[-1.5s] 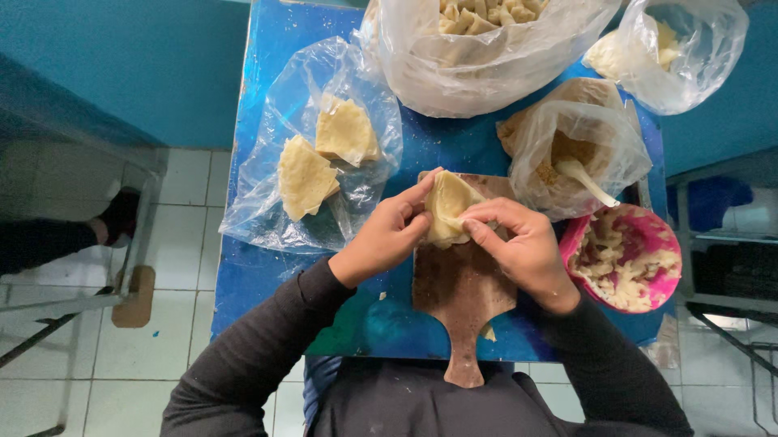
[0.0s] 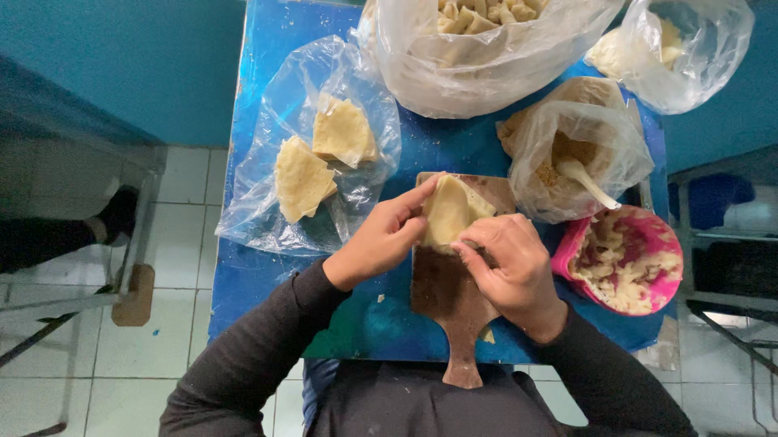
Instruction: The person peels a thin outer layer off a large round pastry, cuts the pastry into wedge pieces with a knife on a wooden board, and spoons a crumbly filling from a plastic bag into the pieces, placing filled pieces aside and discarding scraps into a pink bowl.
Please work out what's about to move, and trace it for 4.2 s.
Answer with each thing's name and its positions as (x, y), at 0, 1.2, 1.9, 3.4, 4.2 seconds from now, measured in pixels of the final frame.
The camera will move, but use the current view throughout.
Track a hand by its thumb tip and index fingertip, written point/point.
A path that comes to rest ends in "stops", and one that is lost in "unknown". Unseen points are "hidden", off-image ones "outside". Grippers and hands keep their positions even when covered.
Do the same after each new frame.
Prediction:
stack of wedge-shaped pastry sheets: (446, 209) (430, 194) (430, 191) (451, 218) (438, 203)
thin pastry sheet: (472, 216) (519, 205) (466, 231) hidden hidden
thin pastry sheet: hidden hidden hidden (500, 214) (471, 250)
left hand: (422, 222)/(439, 175) (414, 200)/(423, 161) (408, 202)/(421, 157) (439, 236)/(437, 159) (419, 222)/(428, 150)
right hand: (458, 247)/(466, 236) (547, 196)/(542, 191) (461, 264)/(463, 255) (534, 220)/(525, 215) (451, 288)/(461, 267)

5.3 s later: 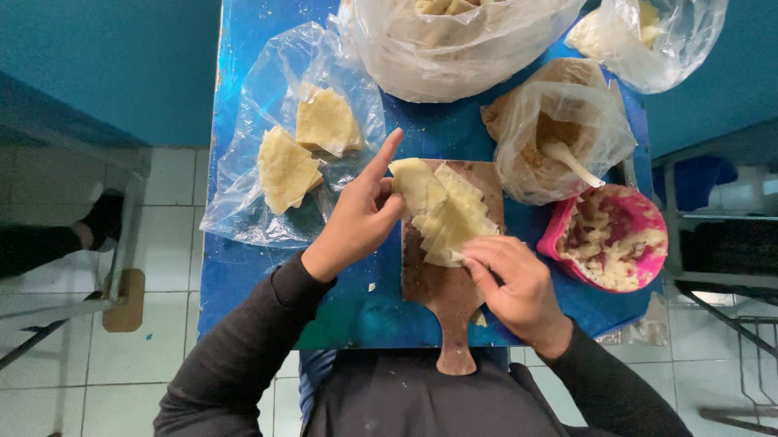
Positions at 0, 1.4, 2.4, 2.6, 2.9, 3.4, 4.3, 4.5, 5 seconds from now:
stack of wedge-shaped pastry sheets: (415, 185) (453, 235) (351, 250) (344, 246) (335, 250) stops
thin pastry sheet: hidden (480, 230) (453, 259) (464, 259) stops
left hand: (397, 202)/(398, 128) (417, 253)/(451, 170) (331, 255)/(317, 191) (314, 253)/(306, 195) (425, 360)/(445, 309) (425, 381)/(436, 345) (455, 264)/(432, 214) (449, 257)/(426, 211) (443, 280)/(454, 269)
right hand: (470, 264)/(471, 252) (482, 239)/(483, 226) (446, 264)/(439, 227) (621, 225)/(596, 207) (595, 224)/(584, 215) (600, 214)/(574, 205) (531, 255)/(500, 252) (486, 240)/(462, 232) (507, 244)/(461, 233)

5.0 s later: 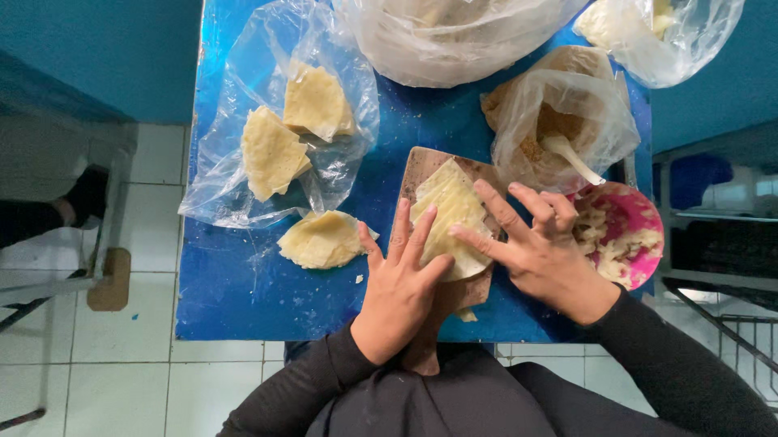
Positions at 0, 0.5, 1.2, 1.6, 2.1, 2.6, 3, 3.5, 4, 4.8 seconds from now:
left hand: (433, 272)/(445, 262) (435, 261)/(419, 213) (425, 265)/(410, 216) stops
right hand: (500, 239)/(454, 225) (504, 250)/(445, 227) (489, 204)/(439, 185) (477, 189)/(445, 166) (498, 233)/(445, 198) (503, 273)/(472, 240) (512, 245)/(454, 241) (498, 235)/(439, 234) (473, 193)/(444, 156) (468, 256)/(459, 251)

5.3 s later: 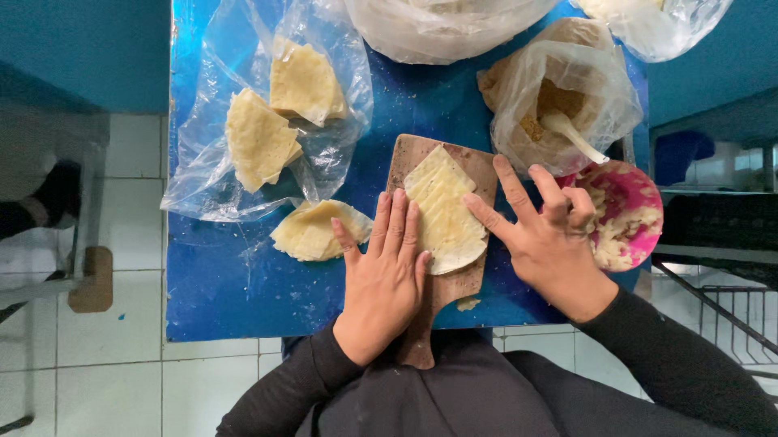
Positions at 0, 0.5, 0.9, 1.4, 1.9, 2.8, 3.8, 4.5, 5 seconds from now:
white plastic spoon: (573, 136) (573, 136) (563, 133) (567, 98) (576, 106) (462, 243) (553, 127) stops
left hand: (424, 251)/(409, 202) (417, 249)/(403, 200) (413, 246)/(398, 198) (430, 255)/(405, 196) (403, 255)/(392, 244) (410, 251)/(400, 247) (423, 249)/(418, 225) (436, 250)/(441, 222) (441, 265)/(442, 242)
right hand: (515, 220)/(467, 193) (493, 216)/(441, 192) (563, 159)/(571, 129) (578, 94)/(569, 90) (606, 87)/(594, 93) (498, 278)/(475, 250) (468, 242)/(479, 240) (470, 243)/(486, 219) (465, 254)/(454, 236)

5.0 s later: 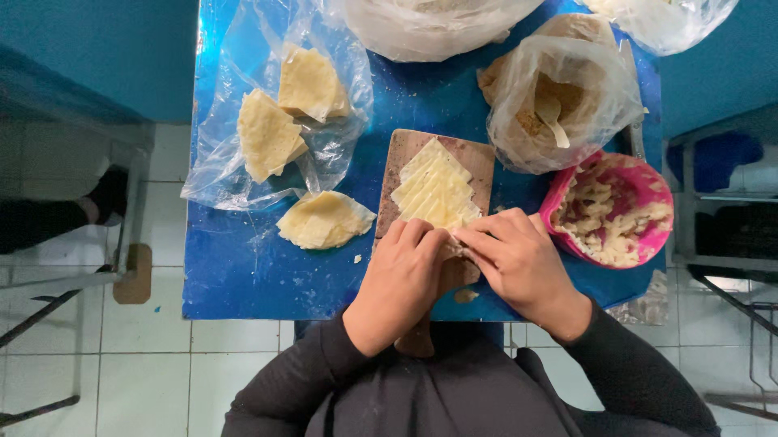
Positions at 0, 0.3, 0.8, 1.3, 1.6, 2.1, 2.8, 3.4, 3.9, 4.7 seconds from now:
thin pastry sheet: (453, 243) (452, 242) (443, 232) (442, 230) (440, 225) (442, 220) (436, 216) (432, 207) (450, 197) (438, 235)
left hand: (445, 261)/(446, 239) (435, 255)/(444, 237) (434, 240)/(434, 229) (427, 247)/(434, 233) (428, 228)/(429, 223) (423, 232)/(434, 220) (427, 228)/(428, 217) (421, 223)/(424, 195) (441, 217)/(427, 160) (438, 242)/(434, 175)
right hand: (470, 252)/(459, 233) (474, 256)/(456, 232) (453, 232)/(460, 229) (456, 241)/(448, 226) (454, 224)/(453, 217) (452, 215)/(456, 211) (458, 221)/(445, 212) (463, 225)/(442, 198) (472, 200)/(467, 175) (623, 199)/(616, 186)

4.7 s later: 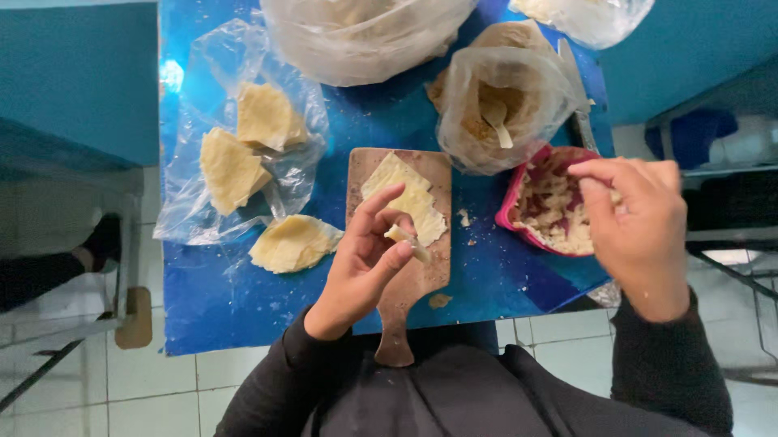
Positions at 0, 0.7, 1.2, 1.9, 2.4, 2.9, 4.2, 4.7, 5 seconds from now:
white plastic spoon: (498, 124) (498, 124) (498, 124) (498, 124) (498, 124) (498, 124) (520, 99) (532, 136) (455, 213)
thin pastry sheet: (410, 244) (433, 262) (446, 258) (447, 258) (387, 104) hidden hidden hidden hidden
left hand: (411, 250)/(401, 187) (429, 266)/(414, 198) (436, 261)/(420, 194) (433, 259)/(418, 195) (380, 118)/(357, 85) unknown
right hand: (585, 187)/(576, 175) (592, 180)/(572, 178) (528, 268)/(470, 256) (514, 260)/(457, 255) (460, 235)/(414, 207) (514, 175)/(508, 141) (541, 86)/(533, 89) (586, 129)/(573, 127) (501, 205)/(489, 200)

